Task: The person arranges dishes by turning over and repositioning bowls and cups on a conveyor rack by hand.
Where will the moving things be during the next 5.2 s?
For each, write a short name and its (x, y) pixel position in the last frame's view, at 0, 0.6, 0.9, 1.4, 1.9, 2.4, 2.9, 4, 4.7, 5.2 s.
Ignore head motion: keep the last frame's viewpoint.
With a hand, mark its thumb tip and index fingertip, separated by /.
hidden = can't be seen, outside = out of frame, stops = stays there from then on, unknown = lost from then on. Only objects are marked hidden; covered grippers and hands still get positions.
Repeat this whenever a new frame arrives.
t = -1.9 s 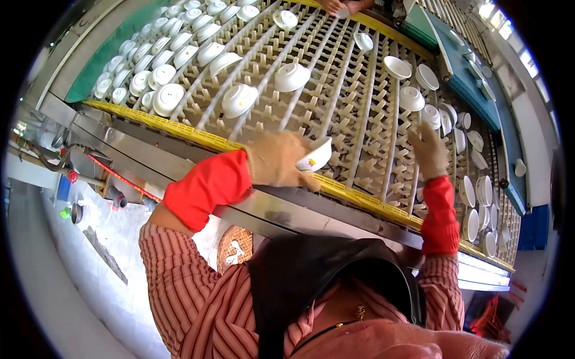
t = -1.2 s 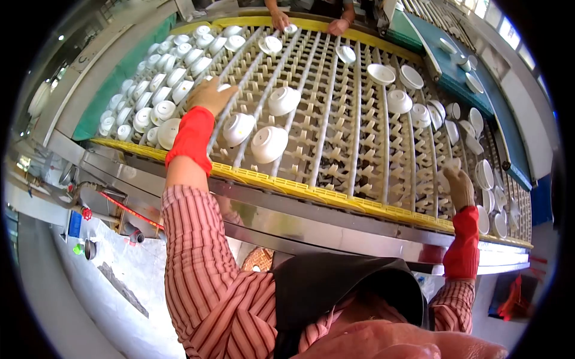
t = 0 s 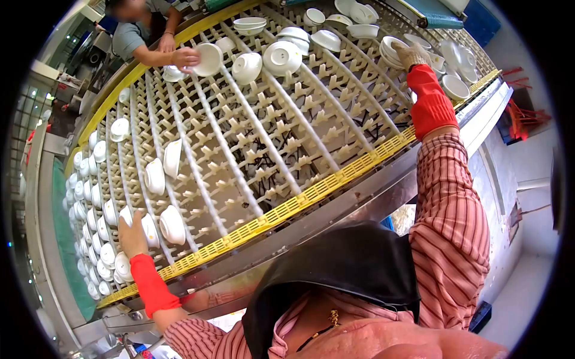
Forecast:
shallow white dish: (393, 51) (331, 79) (259, 148) (244, 136) (214, 182) (201, 201) stops
shallow white dish: hidden hidden hidden hidden (235, 121) (237, 121) (203, 181) (218, 178) stops
shallow white dish: hidden hidden hidden hidden hidden hidden (254, 135) (254, 135) (258, 111) (246, 150)
white bowl: (282, 58) (282, 58) (282, 58) (274, 60) (193, 96) (198, 126) stops
left hand: (137, 214)/(123, 214) (326, 173)/(310, 128) (286, 178)/(279, 156) (273, 162)/(262, 159) (199, 157)/(186, 160) (262, 133)/(249, 139) (172, 179)/(165, 178) (162, 192)/(140, 203) (253, 134)/(235, 119) (232, 129)/(210, 130)
right hand: (389, 42)/(408, 44) (335, 77)/(335, 76) (270, 81)/(266, 67) (263, 64)/(274, 60) (209, 86)/(204, 77) (359, 121)/(348, 90) (391, 115)/(382, 93) (388, 74)/(391, 63) (401, 74)/(402, 52) (404, 65)/(400, 45)

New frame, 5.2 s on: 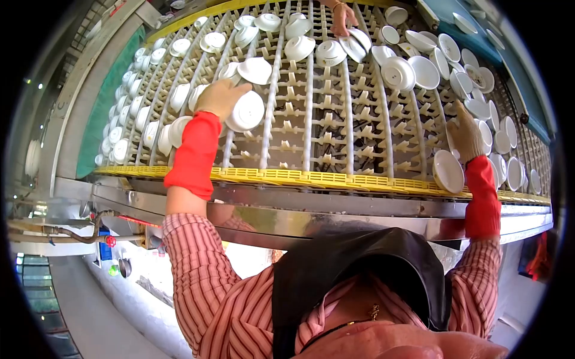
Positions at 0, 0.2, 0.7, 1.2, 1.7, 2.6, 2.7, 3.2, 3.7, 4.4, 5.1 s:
shallow white dish: (398, 74) (398, 74) (355, 76) (307, 83) (285, 97) (247, 107) stops
white bowl: (448, 171) (448, 171) (448, 171) (448, 171) (448, 171) (445, 171) (437, 160) (327, 128) stops
white bowl: (424, 73) (424, 73) (424, 73) (424, 73) (419, 70) (368, 88) stops
white bowl: hidden hidden hidden hidden hidden hidden hidden hidden hidden (469, 137) (447, 80)
left hand: (246, 89)/(233, 83) (280, 74)/(259, 58) (419, 90)/(411, 63) (318, 48)/(309, 58) (296, 108)/(278, 97) (435, 189)/(434, 179) (430, 181)/(433, 171) (329, 154)/(308, 143) (349, 144)/(324, 131) (470, 99)/(458, 86) (412, 90)/(395, 88)
right hand: (451, 121)/(457, 100) (453, 122)/(452, 97) (471, 137)/(474, 107) (484, 113)/(477, 86) (410, 87)/(416, 75) (460, 124)/(469, 114) (466, 129)/(475, 119) (483, 137)/(485, 126) (478, 131)/(478, 117) (480, 157)/(480, 157) (478, 94)/(482, 77)

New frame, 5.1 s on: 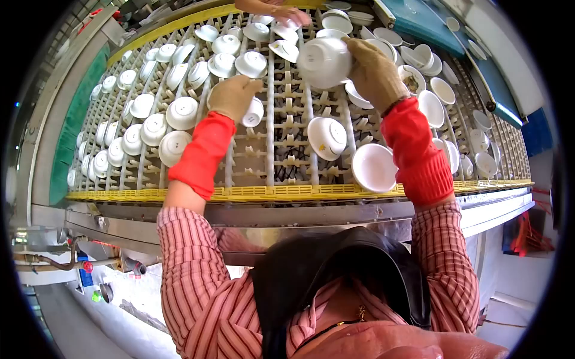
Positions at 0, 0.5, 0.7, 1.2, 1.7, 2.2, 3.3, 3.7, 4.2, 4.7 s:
white bowl: (323, 61) (290, 80) stops
white bowl: hidden (366, 101) (381, 122) (338, 74) (329, 94) stops
white bowl: hidden (336, 68) (345, 84) (242, 163) (249, 160) stops
white bowl: (375, 167) (375, 167) (375, 167) (375, 167) (376, 164) (280, 126) (275, 118) stops
white bowl: hidden hidden hidden hidden hidden hidden (424, 106) (426, 94) (371, 118) (371, 118)
small white cup: hidden hidden hidden hidden hidden hidden (415, 132) (414, 132) (419, 125) (374, 136)
left hand: (261, 87)/(247, 90) (342, 88)/(330, 81) (346, 88)/(350, 85) (252, 126)/(238, 121) (360, 186)/(366, 177) (265, 105)/(255, 110) (413, 136)/(403, 125) (416, 136)/(400, 131) (423, 142)/(411, 134) (377, 121)/(379, 108)
right hand: (348, 62)/(345, 39) (360, 118)/(369, 117) (380, 121)/(378, 122) (364, 80)/(362, 62) (383, 107)/(390, 106) (391, 87)/(393, 82) (419, 120)/(420, 110) (428, 92)/(433, 74) (414, 115)/(413, 108) (432, 103)/(436, 86)

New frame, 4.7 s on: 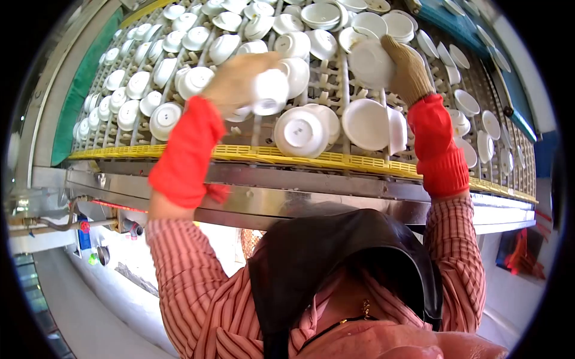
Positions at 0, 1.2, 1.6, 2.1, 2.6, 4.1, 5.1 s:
white bowl: (293, 76) (293, 76) (300, 76) (258, 56) (258, 56) hidden hidden
white bowl: (371, 63) (317, 126) (317, 126) (317, 126) (317, 126) hidden hidden
white bowl: (367, 124) (282, 127) (282, 123) (282, 123) (282, 123) hidden hidden
white bowl: (396, 131) (366, 128) (385, 117) (369, 123) (369, 123) (369, 123) hidden
white bowl with yellow stain: hidden (458, 124) (458, 124) (458, 124) (455, 122) (411, 113) (411, 113)
left hand: (269, 74)/(277, 61) (292, 127)/(295, 105) (319, 92)/(299, 70) (254, 90)/(232, 84) (272, 87)/(253, 83) (357, 24)/(342, 16) (473, 101)/(464, 99)
right hand: (377, 59)/(380, 38) (361, 121)/(364, 81) (390, 116)/(383, 105) (447, 124)/(463, 107) (461, 110)/(456, 108) (447, 156)/(453, 130) (450, 163)/(453, 134)

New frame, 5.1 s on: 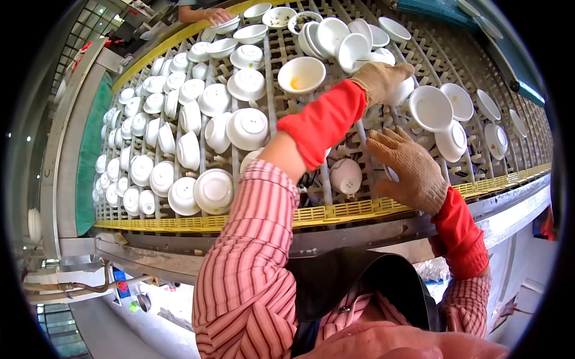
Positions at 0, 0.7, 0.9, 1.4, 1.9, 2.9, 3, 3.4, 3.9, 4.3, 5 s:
white bowl with orange residue: (302, 75) (302, 75) (305, 73) (287, 97) hidden hidden hidden hidden hidden hidden hidden
white bowl: (392, 171) (415, 147) (422, 139) (329, 78) (329, 78) (329, 78) (329, 78) hidden hidden hidden hidden
white bowl with dark residue: hidden (371, 131) (371, 131) (371, 131) (371, 131) (371, 131) (371, 131) (406, 132) hidden hidden hidden
shallow white dish: hidden hidden hidden hidden (307, 47) (247, 196) (263, 196) (212, 208) hidden hidden hidden
white bowl with food specks: hidden hidden hidden hidden hidden (361, 180) (361, 180) (361, 180) (361, 180) (361, 180) (351, 162)
left hand: (409, 76)/(403, 79) (280, 45)/(255, 41) (315, 98)/(309, 77) (289, 62)/(272, 58) (320, 61)/(304, 60) (233, 197)/(215, 178) (245, 199)/(234, 182) (323, 90)/(326, 103) (180, 126)/(167, 132) (213, 112)/(200, 106) (365, 161)/(370, 152)
right hand: (383, 185)/(374, 144) (418, 140)/(412, 122) (422, 126)/(416, 104) (392, 98)/(389, 73) (417, 121)/(422, 119) (418, 135)/(417, 102) (401, 154)/(392, 116) (405, 134)/(403, 125) (438, 149)/(434, 126) (438, 150)/(439, 125) (468, 139)/(464, 131)

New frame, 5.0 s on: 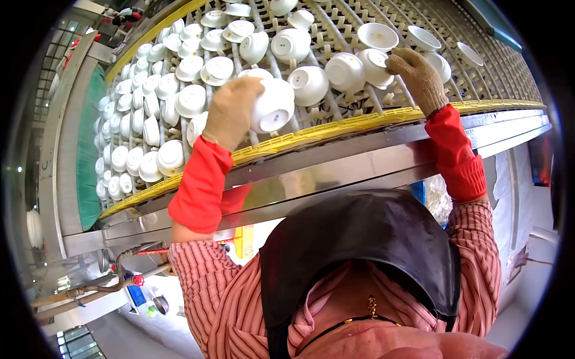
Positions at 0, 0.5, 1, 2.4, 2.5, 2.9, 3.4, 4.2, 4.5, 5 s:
white bowl with food specks: (271, 105) (308, 86) (308, 86) (308, 86) (308, 86) (308, 86) hidden hidden hidden hidden
white bowl: (377, 37) (377, 37) (374, 32) (348, 24) (348, 24) (348, 24) (348, 24) hidden hidden hidden
white bowl: (424, 39) (424, 39) (424, 39) (430, 37) (431, 38) (383, 26) (383, 26) hidden hidden hidden
left hand: (260, 94)/(265, 86) (313, 25)/(305, 23) (309, 49)/(289, 28) (320, 16)/(287, 13) (317, 16)/(286, 13) (314, 9)/(301, 11) (385, 86)/(394, 58) (394, 82)/(377, 67) (268, 93)/(237, 87) (364, 84)/(339, 59)
right hand: (388, 61)/(388, 57) (396, 73)/(401, 56) (377, 43)/(374, 36) (426, 43)/(429, 43) (428, 39)/(428, 32) (416, 25)/(416, 21) (455, 43)/(454, 44) (461, 84)/(456, 76) (457, 92)/(455, 91) (459, 90)/(456, 85)

